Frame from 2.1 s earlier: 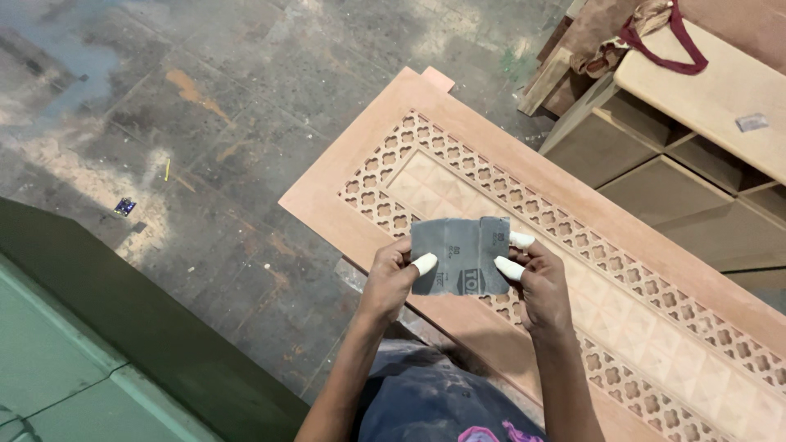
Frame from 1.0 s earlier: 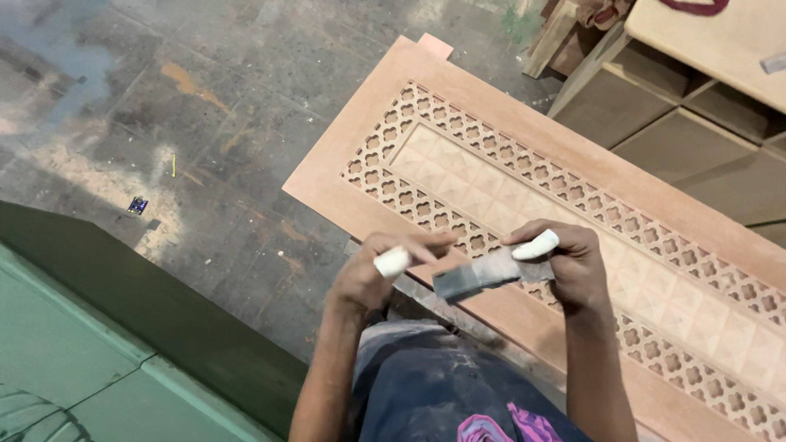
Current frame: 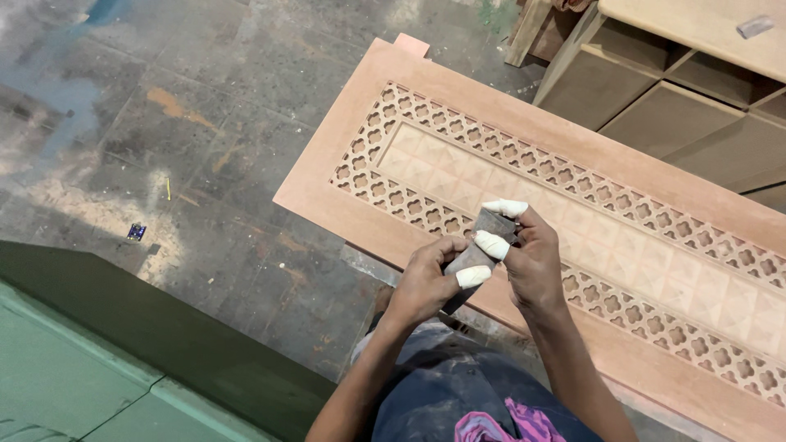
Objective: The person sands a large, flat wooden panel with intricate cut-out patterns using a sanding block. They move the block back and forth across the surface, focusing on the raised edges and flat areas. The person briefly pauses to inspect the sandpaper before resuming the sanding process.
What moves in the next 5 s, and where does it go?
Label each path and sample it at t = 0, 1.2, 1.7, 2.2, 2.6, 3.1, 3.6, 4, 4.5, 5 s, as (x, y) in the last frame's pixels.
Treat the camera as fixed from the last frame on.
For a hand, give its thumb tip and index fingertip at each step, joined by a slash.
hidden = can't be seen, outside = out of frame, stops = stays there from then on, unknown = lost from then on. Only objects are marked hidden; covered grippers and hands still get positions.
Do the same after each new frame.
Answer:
gray sandpaper piece: (476, 258) (475, 235) (461, 231) (445, 221) (456, 235) (442, 237) (440, 222) (442, 222) (449, 237) (452, 237)
left hand: (482, 272)/(478, 250) (463, 257)/(457, 226) (444, 241)/(449, 225) (453, 244)/(458, 237) (438, 233)/(450, 232) (447, 236)/(451, 228) (419, 237)/(447, 235) (434, 235)/(452, 241) stops
right hand: (481, 236)/(486, 208) (475, 242)/(476, 208) (468, 230)/(480, 205) (468, 272)/(463, 228) (465, 265)/(477, 225) (476, 265)/(472, 227) (459, 262)/(462, 224) (458, 265)/(459, 227) (460, 262)/(476, 219) (466, 256)/(480, 220)

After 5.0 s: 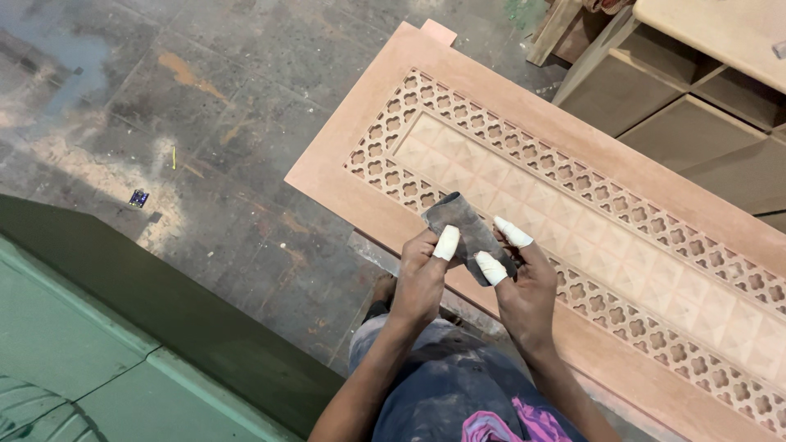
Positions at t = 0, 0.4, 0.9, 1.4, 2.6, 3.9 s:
gray sandpaper piece: (470, 238) (472, 239) (471, 239) (471, 239) (492, 268) (501, 250)
left hand: (454, 233)/(474, 237) (455, 233)/(473, 239) (456, 234)/(474, 231) (456, 234)/(476, 236) (437, 251)/(460, 229) (470, 262)/(470, 236)
right hand: (483, 259)/(500, 223) (482, 258)/(497, 222) (481, 260)/(495, 221) (479, 261)/(490, 224) (526, 263)/(515, 251) (518, 245)/(519, 213)

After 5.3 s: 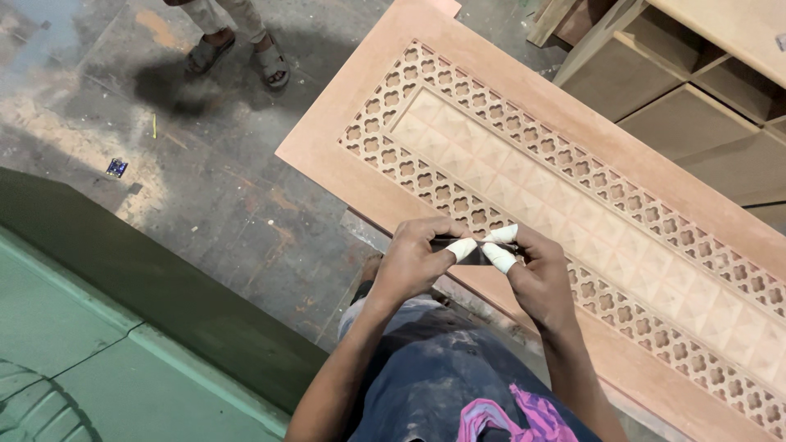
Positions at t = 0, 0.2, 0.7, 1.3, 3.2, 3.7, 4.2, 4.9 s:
gray sandpaper piece: (478, 254) (476, 257) (476, 257) (476, 258) hidden hidden hidden (452, 254)

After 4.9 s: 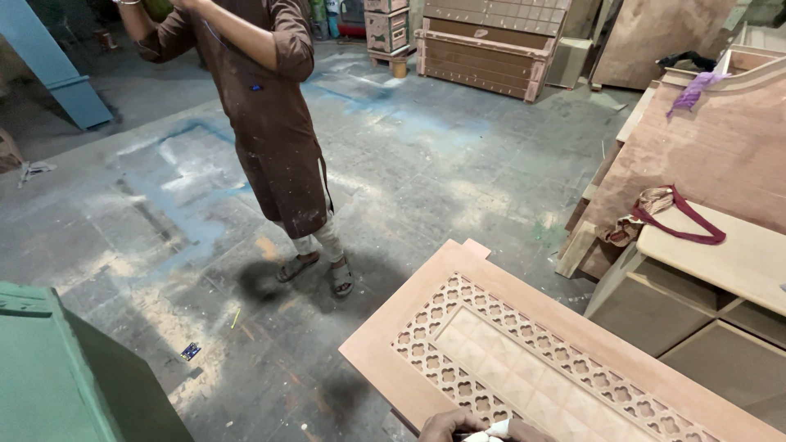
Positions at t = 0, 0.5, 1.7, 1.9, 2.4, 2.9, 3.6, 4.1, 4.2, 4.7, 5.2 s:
gray sandpaper piece: (472, 437) (473, 436) outside outside outside stops

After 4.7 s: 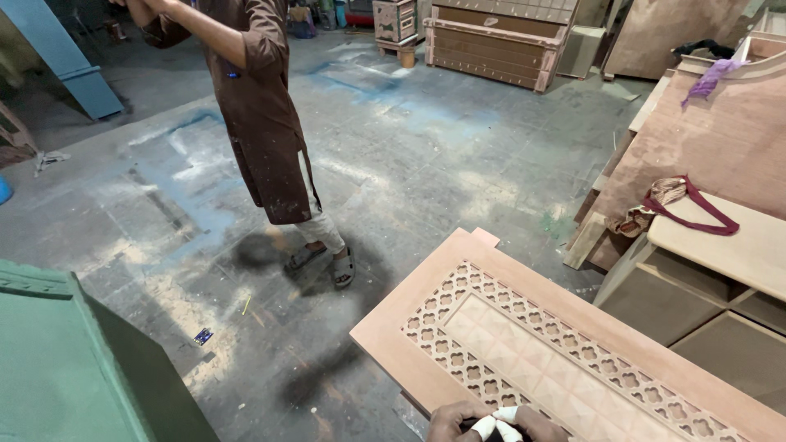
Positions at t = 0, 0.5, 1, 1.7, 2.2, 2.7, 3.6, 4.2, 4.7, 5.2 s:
gray sandpaper piece: (495, 433) (492, 431) outside outside (518, 426) (503, 396) (526, 408) (492, 403) (553, 432) outside
left hand: (484, 425)/(494, 412) (485, 424)/(488, 419) (501, 437)/(506, 427) (476, 435)/(481, 404) (477, 439)/(487, 404) (467, 414)/(474, 380) (464, 404)/(468, 373) (464, 401)/(469, 372) (463, 396)/(469, 367) (468, 402)/(475, 371)
right hand: (508, 427)/(499, 411) (501, 429)/(494, 412) outside/(502, 421) outside outside/(520, 433) (498, 427)/(502, 397) (498, 425)/(512, 396) (487, 433)/(489, 411) outside/(537, 432) outside

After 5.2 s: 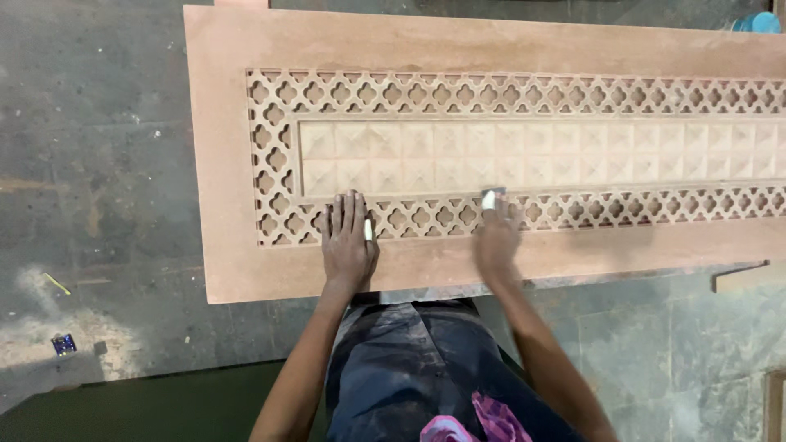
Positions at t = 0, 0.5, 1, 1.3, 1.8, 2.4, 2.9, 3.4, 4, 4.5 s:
gray sandpaper piece: (494, 195) (494, 200) (518, 201) (416, 163) (416, 167) (520, 168) (584, 177) (625, 262) (538, 258) (556, 262)
left hand: (368, 229)/(357, 196) (420, 236)/(410, 205) (426, 238)/(416, 208) (427, 239)/(417, 203) (426, 231)/(414, 198) (415, 232)/(405, 200) (411, 239)/(405, 203) (477, 291)/(495, 261) (474, 284)/(498, 261) (476, 280)/(501, 258)
right hand: (479, 228)/(481, 204) (487, 223)/(486, 207) (519, 225)/(515, 201) (426, 196)/(417, 168) (437, 192)/(417, 169) (523, 197)/(513, 173) (575, 199)/(574, 176) (600, 285)/(612, 262) (534, 292)/(538, 269) (549, 290)/(557, 269)

